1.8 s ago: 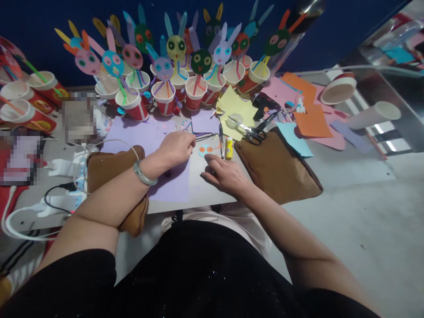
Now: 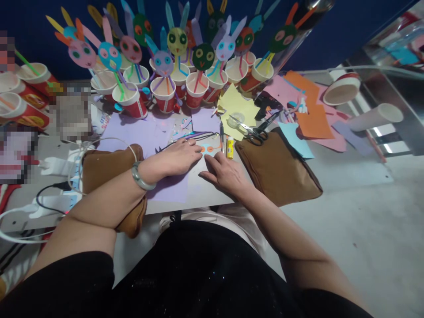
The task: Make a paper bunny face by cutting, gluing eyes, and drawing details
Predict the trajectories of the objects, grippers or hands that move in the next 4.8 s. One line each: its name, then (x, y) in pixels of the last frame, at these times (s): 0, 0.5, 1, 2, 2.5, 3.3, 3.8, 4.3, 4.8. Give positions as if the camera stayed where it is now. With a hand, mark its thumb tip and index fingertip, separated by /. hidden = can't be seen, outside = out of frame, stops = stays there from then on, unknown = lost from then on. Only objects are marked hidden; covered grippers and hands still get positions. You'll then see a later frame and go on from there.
left hand: (193, 158)/(195, 162) (194, 159)/(198, 160) (196, 159)/(198, 161) (194, 157)/(204, 158) (193, 157)/(204, 156) (190, 151)/(198, 154) (189, 154)/(195, 156) (192, 156)/(193, 161) (193, 157)/(193, 160)

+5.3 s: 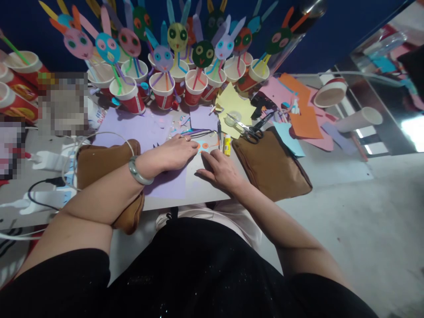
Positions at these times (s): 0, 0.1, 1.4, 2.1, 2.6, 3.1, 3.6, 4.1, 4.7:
clear pen with black grip: (219, 136) (219, 136) (219, 136) (219, 136) (225, 128) (214, 129) (208, 127) (208, 125) (209, 133)
left hand: (190, 153)/(193, 158) (190, 153)/(193, 157) (182, 139)/(187, 139) (190, 151)/(190, 154) (203, 176)/(199, 151) (200, 178)/(200, 156) (199, 180)/(204, 169) (201, 176)/(205, 169) (199, 173)/(203, 169)

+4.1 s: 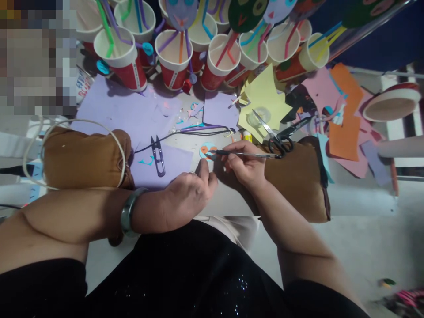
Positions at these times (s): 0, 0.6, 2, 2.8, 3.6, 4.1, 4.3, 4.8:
clear pen with black grip: (244, 155) (236, 161) (234, 162) (238, 166) (237, 169) (238, 171) (239, 171) (251, 171)
left hand: (203, 186)/(209, 174) (201, 183)/(207, 174) (202, 184)/(207, 172) (201, 184)/(206, 162) stops
right hand: (224, 152)/(224, 151) (218, 159)/(220, 158) (221, 157)/(223, 157) (222, 158)/(226, 157) (222, 160)/(225, 161) stops

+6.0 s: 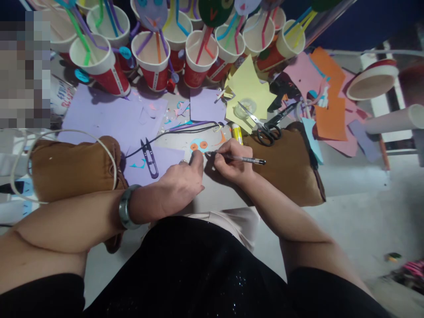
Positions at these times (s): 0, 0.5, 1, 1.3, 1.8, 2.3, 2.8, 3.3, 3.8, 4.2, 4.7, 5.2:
clear pen with black grip: (235, 157) (247, 156) (235, 159) (231, 159) (230, 159) (230, 159) (229, 158) (227, 160) (244, 152) (244, 151) (237, 152) (235, 156)
left hand: (199, 182)/(201, 156) (199, 179)/(198, 161) (184, 152)/(185, 155) (180, 153)/(186, 155) stops
right hand: (216, 154)/(220, 157) (222, 151)/(225, 152) (214, 155)/(217, 156) (212, 155)/(214, 156) (209, 155)/(213, 156) (211, 155)/(212, 156) (209, 156)/(211, 157) (208, 157)/(209, 157) (220, 147)/(222, 149) (220, 148)/(223, 150) (217, 149)/(220, 153) (214, 153)/(216, 156)

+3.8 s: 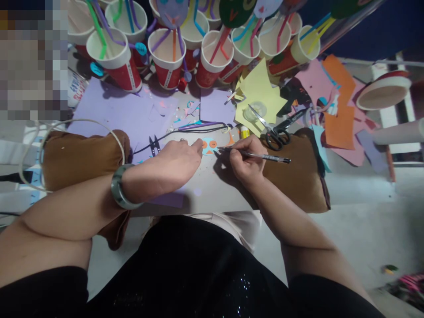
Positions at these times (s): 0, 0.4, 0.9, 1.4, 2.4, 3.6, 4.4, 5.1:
clear pen with black grip: (252, 155) (253, 154) (246, 154) (243, 159) stops
right hand: (228, 148)/(231, 151) (228, 149)/(231, 152) (225, 150)/(228, 154) (222, 154)/(224, 158) stops

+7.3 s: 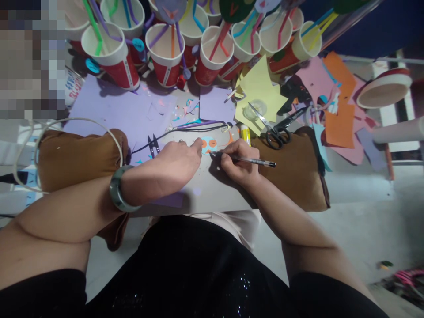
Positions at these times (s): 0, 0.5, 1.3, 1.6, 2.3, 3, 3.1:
clear pen with black grip: (243, 159) (242, 160) (278, 143) (279, 136) (256, 113) stops
left hand: (185, 157)/(192, 157) (186, 155)/(193, 156) (193, 147)/(195, 150) (190, 140)/(190, 141) (185, 140)/(184, 143) (193, 101)/(198, 102) (172, 91)/(180, 92)
right hand: (222, 154)/(225, 158) (222, 154)/(225, 158) (260, 128)/(255, 122) (264, 127)/(259, 117) (236, 136)/(227, 134) (233, 133)/(227, 130) (232, 133)/(226, 130)

